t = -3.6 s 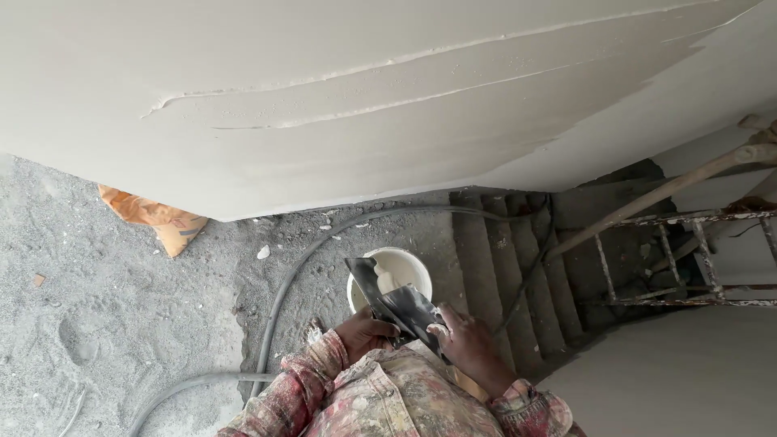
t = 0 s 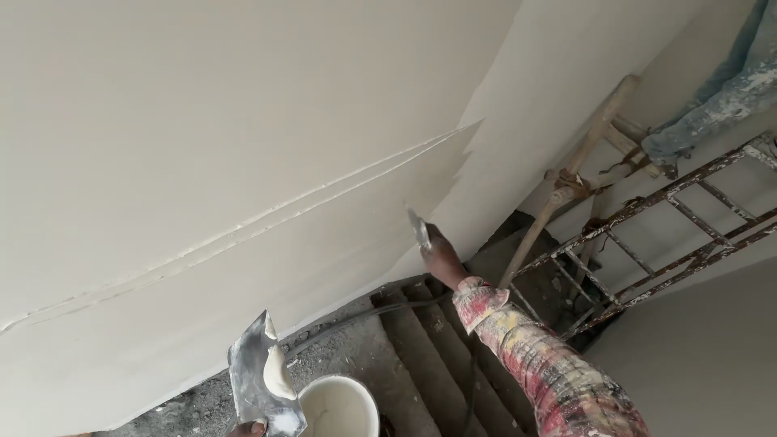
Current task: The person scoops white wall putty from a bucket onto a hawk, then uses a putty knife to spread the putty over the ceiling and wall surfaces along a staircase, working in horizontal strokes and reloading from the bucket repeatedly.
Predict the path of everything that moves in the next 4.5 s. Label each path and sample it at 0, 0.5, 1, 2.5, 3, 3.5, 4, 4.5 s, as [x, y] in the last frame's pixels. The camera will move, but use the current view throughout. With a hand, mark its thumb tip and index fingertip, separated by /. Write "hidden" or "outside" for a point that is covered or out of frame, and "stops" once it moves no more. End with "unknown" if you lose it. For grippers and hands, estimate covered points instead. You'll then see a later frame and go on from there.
wide metal putty blade: hidden hidden outside hidden hidden outside [270, 382] [362, 397]
rectangular metal putty knife: [416, 226] [410, 159] [162, 265] [437, 113] [272, 178] [66, 375] [358, 365] [345, 361]
right hand: [423, 245]/[420, 221] [403, 173]/[407, 159] [138, 290]/[177, 255] [426, 125]/[437, 108] [255, 201]/[274, 170] [77, 419]/[61, 363] [381, 382]/[356, 355] [368, 365]/[355, 344]

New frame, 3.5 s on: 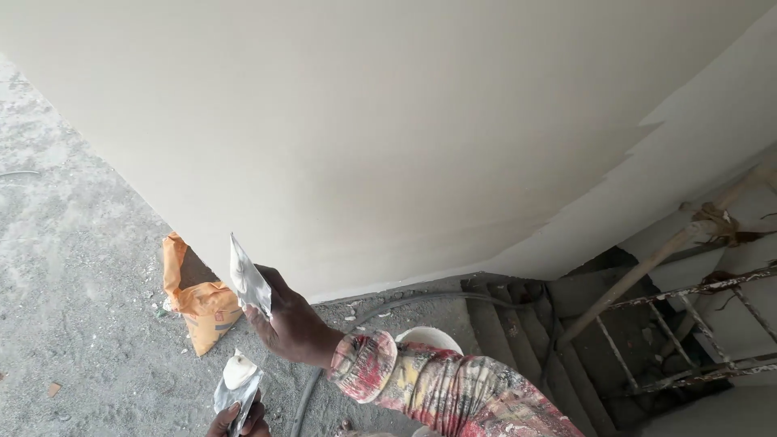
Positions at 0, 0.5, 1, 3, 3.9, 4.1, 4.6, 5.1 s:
wide metal putty blade: [238, 387] [365, 346] [432, 395] [477, 317] outside outside [383, 434] [439, 396]
rectangular metal putty knife: [249, 279] [446, 367] [426, 354] hidden [575, 312] [578, 310] [559, 305] [588, 298]
left hand: [238, 406]/[251, 376] [360, 365]/[368, 357] [450, 427]/[444, 418] [485, 340]/[475, 327] outside outside [395, 433]/[395, 431] [442, 392]/[439, 392]
right hand: [247, 316]/[248, 269] [462, 392]/[447, 357] [447, 368]/[439, 343] unknown

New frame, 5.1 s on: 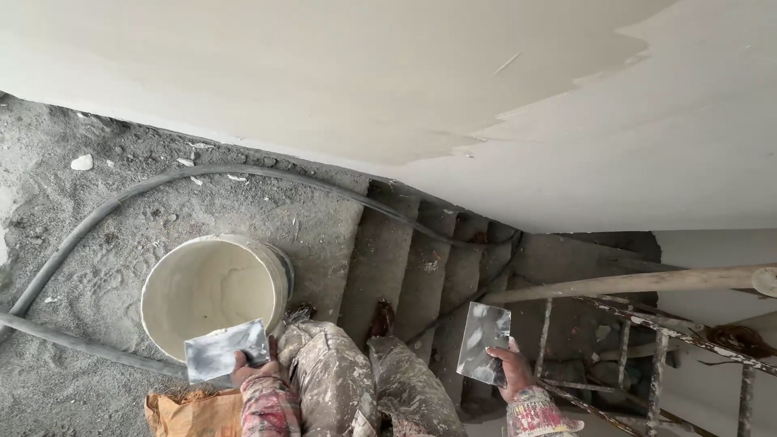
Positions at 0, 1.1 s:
wide metal putty blade: [227, 350] [237, 310]
rectangular metal putty knife: [484, 344] [440, 275]
left hand: [232, 350]/[236, 342] [221, 334]/[241, 307]
right hand: [492, 352]/[491, 341] [441, 276]/[445, 263]

